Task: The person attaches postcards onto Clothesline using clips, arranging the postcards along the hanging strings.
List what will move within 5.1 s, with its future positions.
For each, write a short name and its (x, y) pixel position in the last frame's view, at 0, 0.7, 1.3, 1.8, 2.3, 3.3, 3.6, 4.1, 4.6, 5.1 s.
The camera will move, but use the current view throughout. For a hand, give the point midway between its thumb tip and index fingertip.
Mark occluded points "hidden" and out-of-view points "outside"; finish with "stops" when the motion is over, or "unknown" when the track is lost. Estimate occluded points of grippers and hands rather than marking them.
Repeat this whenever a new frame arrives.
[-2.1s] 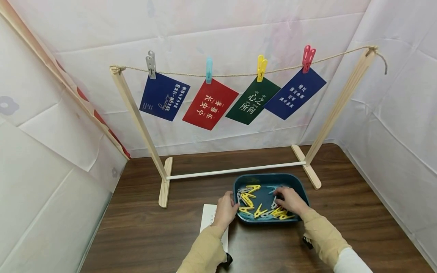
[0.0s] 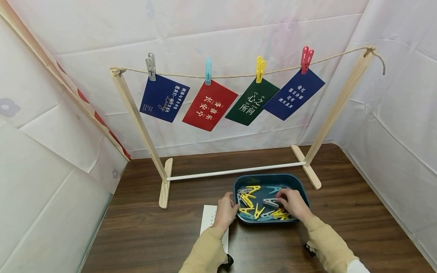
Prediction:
gray plastic clothespin: (271, 202) (270, 201) (267, 201) (264, 203) (261, 204) (256, 209) stops
left hand: (230, 199) (230, 199) (235, 199) (241, 201) (247, 204) (248, 210) (247, 211) stops
right hand: (271, 201) (272, 200) (268, 201) (266, 202) (263, 203) (258, 208) (257, 208) (259, 206) (257, 210) (258, 210)

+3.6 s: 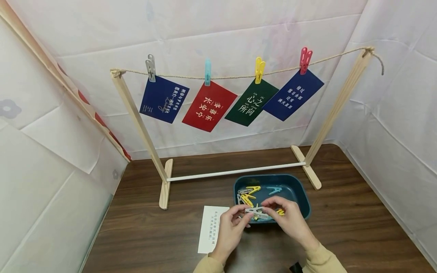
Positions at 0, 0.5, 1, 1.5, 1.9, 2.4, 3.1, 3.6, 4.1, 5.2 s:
gray plastic clothespin: (255, 210) (254, 210) (254, 210) (254, 210) (255, 210) (256, 211) (260, 212) (261, 212) stops
left hand: (247, 212) (245, 211) (245, 211) (245, 212) (246, 213) (239, 210) (219, 213) (211, 221) (208, 228) (204, 232)
right hand: (257, 208) (259, 206) (257, 211) (257, 211) (258, 212) (260, 213) (264, 213) (265, 213) stops

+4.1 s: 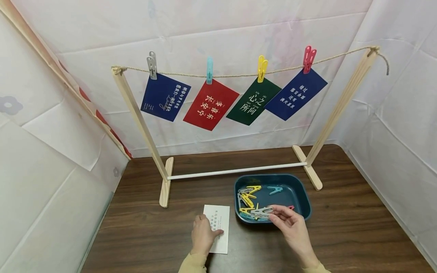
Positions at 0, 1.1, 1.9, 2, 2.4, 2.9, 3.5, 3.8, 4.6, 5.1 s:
gray plastic clothespin: (262, 212) (264, 213) (266, 214) (267, 214) (271, 213) (285, 208) (302, 195) (309, 185) (323, 159) (332, 138)
white postcard with printed text: (215, 228) (216, 229) (214, 228) (214, 228) (212, 228) (213, 221) (219, 209) (225, 203) (257, 188) (276, 180)
left hand: (208, 227) (204, 231) (198, 229) (198, 229) (197, 226) (198, 220) (201, 211) (207, 205) (237, 189) (257, 180)
right hand: (266, 213) (268, 215) (271, 215) (271, 215) (275, 215) (289, 210) (305, 197) (313, 187) (325, 161) (331, 140)

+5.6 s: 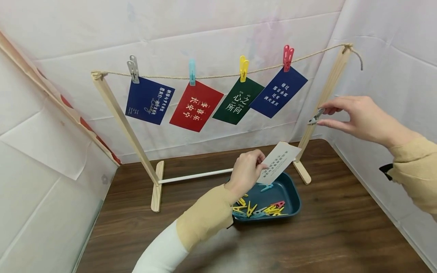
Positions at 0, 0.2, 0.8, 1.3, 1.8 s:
gray plastic clothespin: (315, 118) (317, 111) (321, 93) (329, 78) hidden
white postcard with printed text: (277, 163) (279, 156) (288, 139) (299, 125) hidden
left hand: (261, 165) (264, 158) (273, 140) (283, 126) unknown
right hand: (315, 118) (317, 111) (321, 92) (329, 77) unknown

